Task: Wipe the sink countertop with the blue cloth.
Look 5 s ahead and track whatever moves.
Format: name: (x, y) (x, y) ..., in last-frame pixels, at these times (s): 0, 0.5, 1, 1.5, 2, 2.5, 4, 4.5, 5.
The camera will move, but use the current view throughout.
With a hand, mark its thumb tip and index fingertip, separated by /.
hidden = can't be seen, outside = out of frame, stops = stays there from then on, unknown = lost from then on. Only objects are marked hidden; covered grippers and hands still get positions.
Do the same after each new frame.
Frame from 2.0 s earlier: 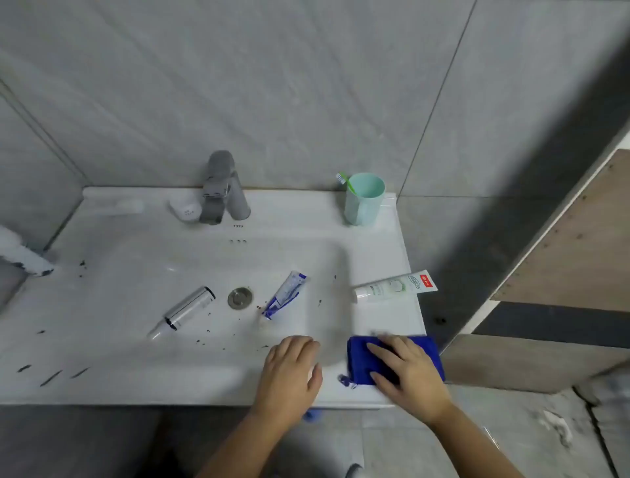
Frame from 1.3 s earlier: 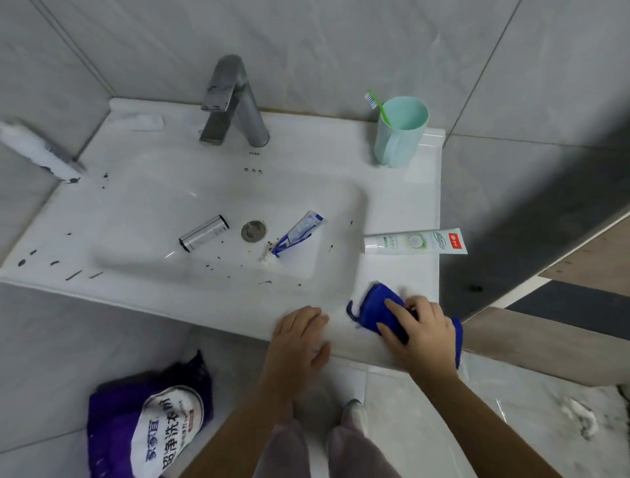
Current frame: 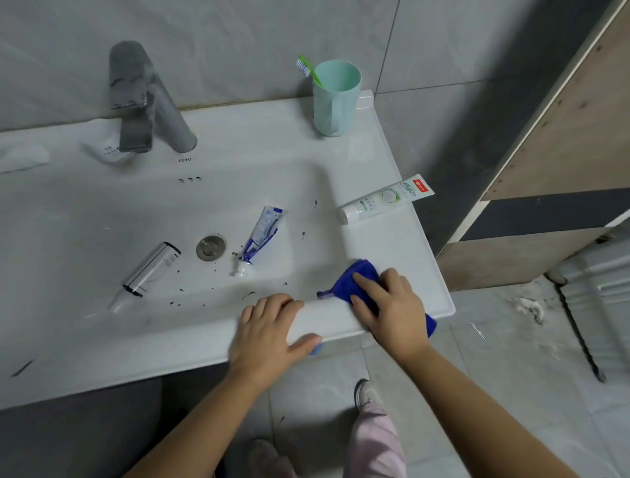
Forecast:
blue cloth: (360, 282) (415, 254) (325, 297) (261, 313) (188, 329) (107, 347) outside outside outside
left hand: (314, 334)/(300, 304) (314, 334)/(298, 305) (234, 357)/(224, 330) (188, 354)/(185, 331) (120, 376)/(112, 353) (67, 408)/(66, 387) outside outside outside
right hand: (354, 296)/(357, 279) (410, 264)/(419, 249) (325, 301)/(333, 286) (257, 314)/(267, 307) (173, 334)/(194, 310) (90, 353)/(108, 325) outside outside outside

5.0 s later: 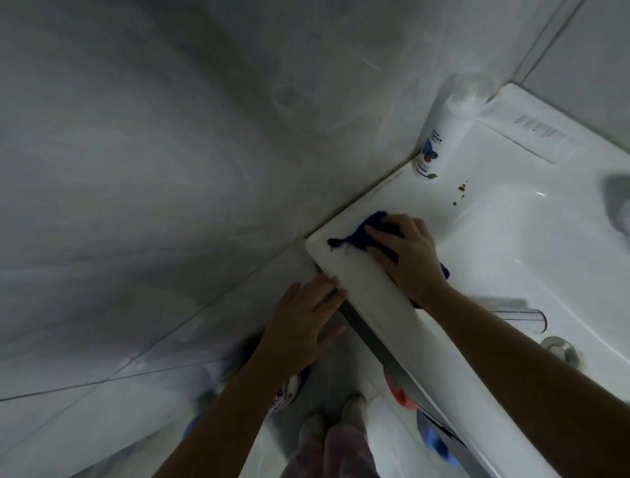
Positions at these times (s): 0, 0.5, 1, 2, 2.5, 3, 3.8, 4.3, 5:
blue cloth: (377, 235) (337, 233) (332, 281) (408, 217) (412, 329) (419, 327) (361, 272) (318, 259) (387, 293)
left hand: (347, 316)/(343, 286) (305, 333)/(297, 309) (304, 332)/(296, 304) (343, 311)/(332, 283) (354, 293)/(341, 277) (352, 303)/(339, 281) (299, 317)/(286, 296) (302, 344)/(288, 321) (354, 316)/(341, 291)
right hand: (372, 243)/(369, 226) (333, 244)/(331, 227) (327, 298)/(319, 280) (397, 222)/(403, 206) (399, 352)/(392, 326) (403, 341)/(402, 318) (355, 282)/(349, 266) (307, 273)/(304, 259) (377, 299)/(378, 279)

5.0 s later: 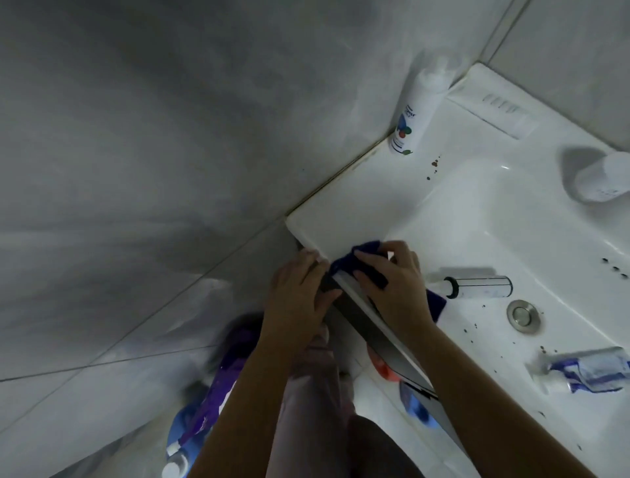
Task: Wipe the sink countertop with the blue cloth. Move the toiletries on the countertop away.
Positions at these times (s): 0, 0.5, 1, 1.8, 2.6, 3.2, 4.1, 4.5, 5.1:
blue cloth: (366, 264) (400, 204) (488, 209) (589, 265) outside outside outside (593, 205) (586, 197)
white pump bottle with clear cap: (420, 106) (420, 106) (420, 106) (538, 153) outside outside outside stops
plain white tube: (496, 109) (496, 109) (496, 109) (496, 109) (496, 109) (496, 109) (496, 109) (496, 109) (499, 123)
left hand: (335, 287)/(323, 265) (364, 241)/(349, 226) (435, 134)/(403, 88) (556, 184)/(556, 126) outside outside (593, 290)/(592, 259) (487, 148)/(484, 122) (502, 127)/(528, 103)
right hand: (357, 271)/(358, 251) (389, 198)/(397, 184) (483, 186)/(494, 170) (588, 239)/(612, 223) outside outside outside (589, 172)/(605, 157) (595, 168)/(610, 159)

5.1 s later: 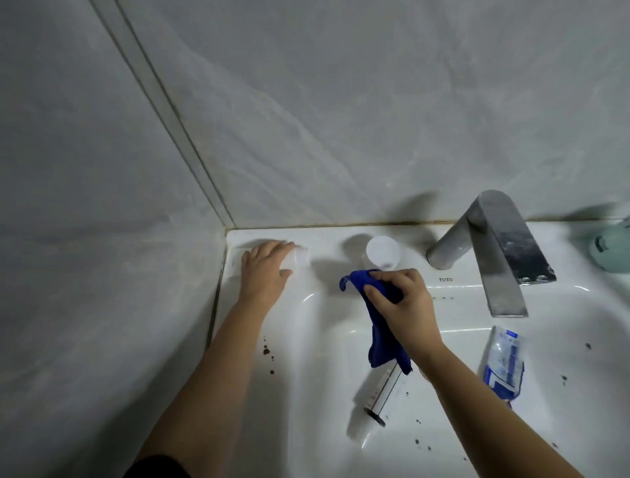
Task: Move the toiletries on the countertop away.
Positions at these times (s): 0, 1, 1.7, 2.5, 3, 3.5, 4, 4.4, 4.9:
blue cloth: (382, 313) outside outside outside (557, 391) (588, 402) outside outside outside
plain white tube: (283, 259) outside outside outside stops
small white round jar: (382, 253) (382, 253) (382, 253) (382, 253) (382, 253) (392, 266) outside (588, 269) (581, 256)
left hand: (287, 267)/(288, 238) outside outside (584, 410)/(557, 391) (395, 285)/(366, 254) (408, 277)/(377, 249) outside (582, 281)/(542, 246) (560, 272)/(530, 231)
right hand: (367, 286)/(368, 275) outside outside outside (537, 347)/(549, 336) (572, 359)/(584, 348) outside outside outside

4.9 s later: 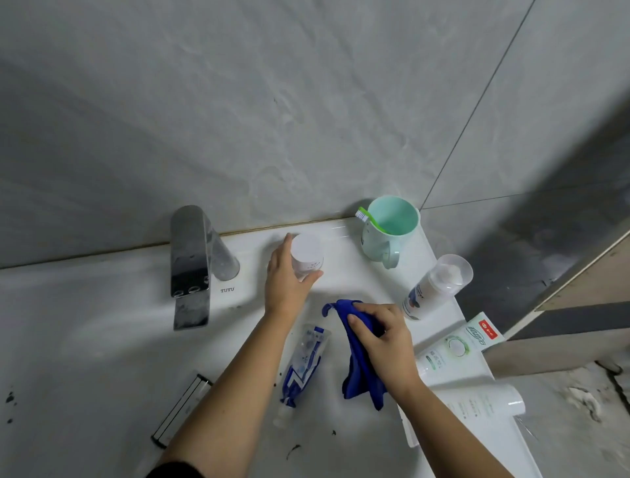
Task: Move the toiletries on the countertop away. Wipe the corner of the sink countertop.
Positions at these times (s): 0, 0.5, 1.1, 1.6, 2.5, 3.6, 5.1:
blue cloth: (360, 350) (220, 440) outside outside outside outside outside
small white round jar: (306, 254) (282, 264) hidden hidden hidden hidden hidden
left hand: (319, 269)/(292, 234) outside/(84, 474) outside outside outside outside outside
right hand: (349, 317)/(349, 306) (197, 410)/(195, 399) outside outside outside outside outside

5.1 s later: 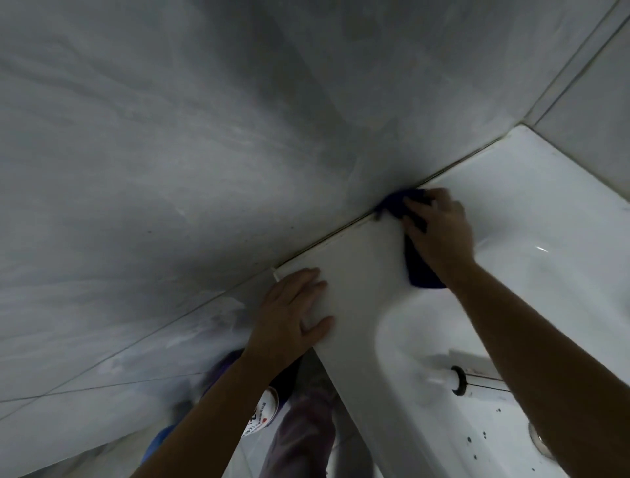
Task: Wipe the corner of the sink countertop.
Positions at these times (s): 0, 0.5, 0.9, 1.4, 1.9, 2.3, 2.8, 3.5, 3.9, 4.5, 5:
blue cloth: (413, 229) (471, 214) (513, 198) (458, 200) (502, 162) (499, 162) (544, 167) (473, 190) (588, 242) (627, 234) (576, 213)
left hand: (333, 313)/(323, 283) (352, 301)/(343, 273) (414, 251)/(407, 227) (435, 236)/(427, 210) (434, 236)/(428, 212) (434, 235)/(428, 212) (434, 235)/(429, 211) (435, 236)/(427, 213) (467, 224)/(456, 210) (498, 223)/(496, 202) (481, 215)/(473, 193)
right hand: (404, 212)/(403, 195) (469, 210)/(475, 195) (509, 191)/(519, 177) (455, 197)/(449, 184) (499, 156)/(500, 143) (500, 166)/(501, 151) (542, 169)/(548, 153) (473, 195)/(469, 179) (593, 236)/(597, 228) outside (571, 209)/(573, 198)

